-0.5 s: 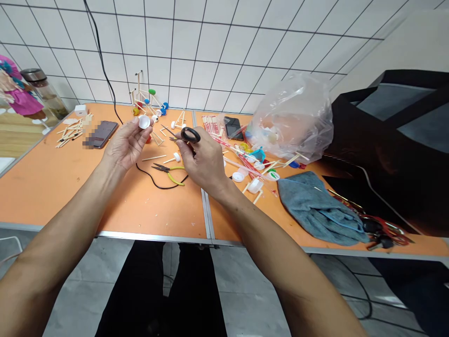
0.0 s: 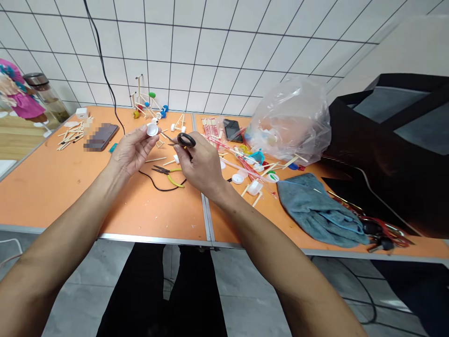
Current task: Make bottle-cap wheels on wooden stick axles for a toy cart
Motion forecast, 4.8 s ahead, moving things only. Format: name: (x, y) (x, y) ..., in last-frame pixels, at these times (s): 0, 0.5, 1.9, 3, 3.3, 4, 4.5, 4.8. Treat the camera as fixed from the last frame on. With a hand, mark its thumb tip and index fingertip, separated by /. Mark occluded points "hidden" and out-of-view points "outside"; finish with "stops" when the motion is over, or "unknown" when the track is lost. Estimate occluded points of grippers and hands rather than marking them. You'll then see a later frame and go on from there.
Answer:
left hand: (149, 123)/(147, 125) (155, 126)/(152, 128) (154, 131)/(154, 129) (155, 130)/(156, 130) (159, 129)/(156, 131) (157, 126)/(155, 128) stops

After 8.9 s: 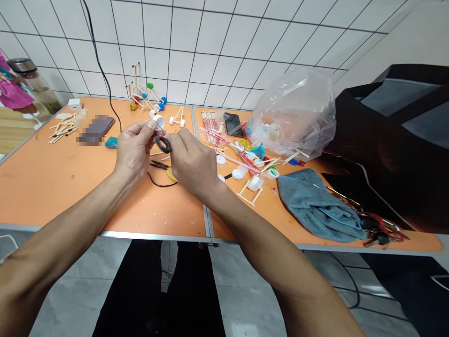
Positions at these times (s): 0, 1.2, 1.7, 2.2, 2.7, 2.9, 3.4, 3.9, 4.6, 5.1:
black-handled scissors: (164, 142) (179, 131) (170, 135) (167, 138) (171, 132) (181, 130) (177, 131) (168, 133) (168, 133) (174, 129)
right hand: (168, 141)/(164, 146) (166, 135)/(162, 135) (165, 138)/(160, 140) (166, 140)/(160, 139) (166, 139)/(160, 138) (167, 129)/(163, 133) (163, 135)/(162, 138) (165, 138)/(160, 140) (164, 137)/(160, 137) (167, 136)/(162, 136)

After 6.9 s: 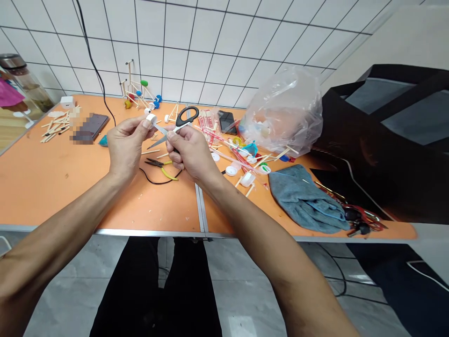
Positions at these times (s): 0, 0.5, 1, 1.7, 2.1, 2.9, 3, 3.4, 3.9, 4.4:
white bottle cap: (152, 119) (152, 120) (152, 120) (152, 121) (152, 121) (154, 120) (155, 122) (155, 125) (176, 105) (187, 102)
black-handled scissors: (176, 127) (175, 131) (174, 129) (175, 128) (174, 133) (176, 129) (170, 128) (158, 137) (196, 116) (207, 111)
left hand: (156, 113)/(151, 120) (158, 113)/(151, 121) (156, 114)/(151, 122) (158, 114)/(151, 122) (158, 115)/(151, 123) (157, 115)/(152, 120) (157, 118)/(153, 121) (160, 121)/(155, 127) (143, 111)/(136, 111) (165, 129)/(156, 114)
right hand: (163, 127)/(157, 133) (160, 129)/(163, 138) (159, 130)/(157, 134) (159, 130)/(161, 135) (159, 132)/(163, 137) (164, 131)/(161, 133) (164, 138)/(156, 132) (167, 143)/(155, 136) (176, 110)/(175, 111) (186, 107)/(187, 108)

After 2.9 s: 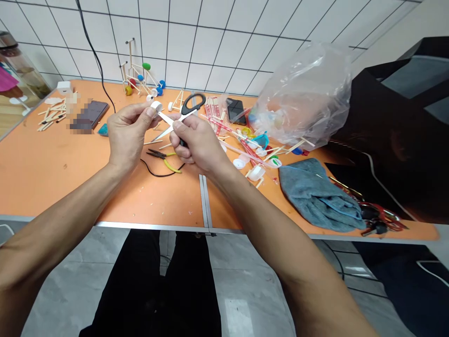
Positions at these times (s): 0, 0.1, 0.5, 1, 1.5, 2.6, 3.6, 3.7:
white bottle cap: (156, 107) (158, 109) (157, 113) (181, 90) (193, 86) stops
black-handled scissors: (180, 118) (174, 117) (161, 127) (203, 102) (216, 97) (212, 100) stops
left hand: (159, 102)/(155, 107) (160, 105)/(155, 109) (163, 108)/(158, 115) (145, 97)/(137, 97) (168, 117)/(159, 101) (165, 121)/(164, 110) (178, 123)/(166, 108) (179, 124)/(168, 109)
right hand: (168, 120)/(164, 122) (167, 128)/(159, 121) (170, 133)/(157, 126) (181, 95)/(179, 97) (193, 92)/(193, 94) (191, 95)/(191, 98) (193, 92)/(190, 98) (194, 92)/(190, 99)

